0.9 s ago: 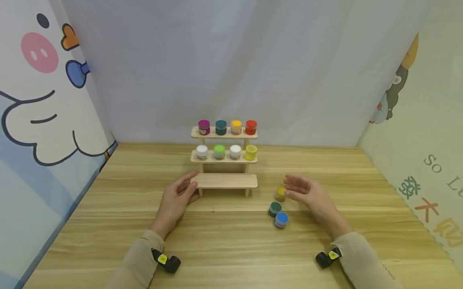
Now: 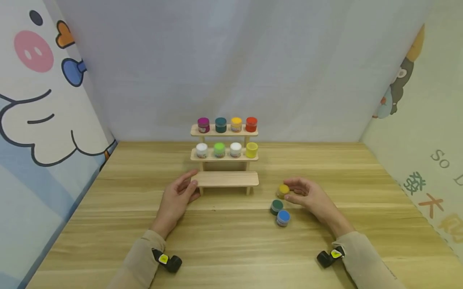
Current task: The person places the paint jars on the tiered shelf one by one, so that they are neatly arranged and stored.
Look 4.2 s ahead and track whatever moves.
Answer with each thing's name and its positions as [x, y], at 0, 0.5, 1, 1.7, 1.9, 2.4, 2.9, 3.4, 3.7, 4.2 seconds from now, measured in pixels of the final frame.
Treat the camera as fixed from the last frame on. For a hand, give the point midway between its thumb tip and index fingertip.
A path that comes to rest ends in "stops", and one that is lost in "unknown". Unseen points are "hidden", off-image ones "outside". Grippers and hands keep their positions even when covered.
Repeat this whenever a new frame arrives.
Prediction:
ochre yellow paint jar: [283, 191] [283, 191] [283, 191] [286, 187] [286, 181] [264, 164] [230, 161] [214, 165] [208, 170] [203, 175]
right hand: [278, 186] [277, 188] [277, 188] [280, 184] [279, 177] [259, 162] [227, 159] [212, 163] [206, 167] [202, 172]

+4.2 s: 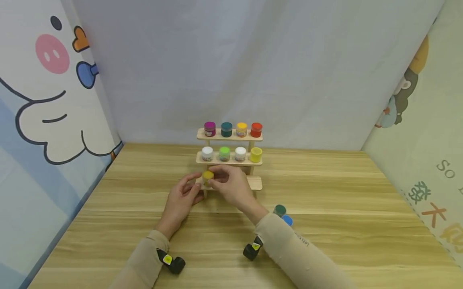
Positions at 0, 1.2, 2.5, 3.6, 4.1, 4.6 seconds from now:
right hand: [207, 174] [207, 175] [226, 159] [274, 164] [280, 183] [283, 198]

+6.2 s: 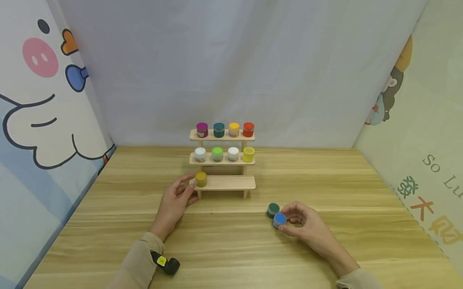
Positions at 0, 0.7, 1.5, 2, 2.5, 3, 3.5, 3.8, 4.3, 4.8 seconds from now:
blue paint jar: [279, 221] [279, 221] [284, 215] [283, 191] [270, 170] [253, 161] [238, 162] [230, 164] [223, 170] [218, 177]
right hand: [274, 216] [273, 217] [277, 210] [277, 187] [264, 168] [249, 160] [234, 160] [227, 162] [219, 168] [214, 174]

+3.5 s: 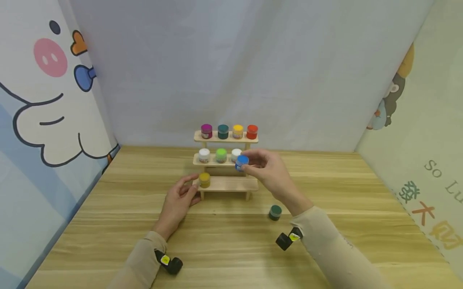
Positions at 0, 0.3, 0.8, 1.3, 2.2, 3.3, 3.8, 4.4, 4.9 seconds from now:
blue paint jar: [242, 163] [234, 166] [226, 171] [221, 178] stops
right hand: [237, 161] [231, 163] [222, 169] [218, 175] [217, 176] [217, 175] [220, 172] [236, 164] [256, 151]

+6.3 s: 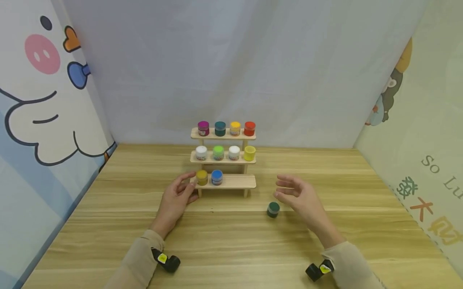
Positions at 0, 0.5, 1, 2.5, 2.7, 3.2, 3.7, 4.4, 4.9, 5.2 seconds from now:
dark green paint jar: [273, 210] [273, 210] [273, 209] [273, 204] [274, 204] [266, 183] [250, 169] [241, 167] [236, 170] [234, 174]
right hand: [270, 182] [267, 192] [267, 199] [267, 200] [267, 198] [260, 180] [246, 166] [238, 164] [233, 167] [231, 172]

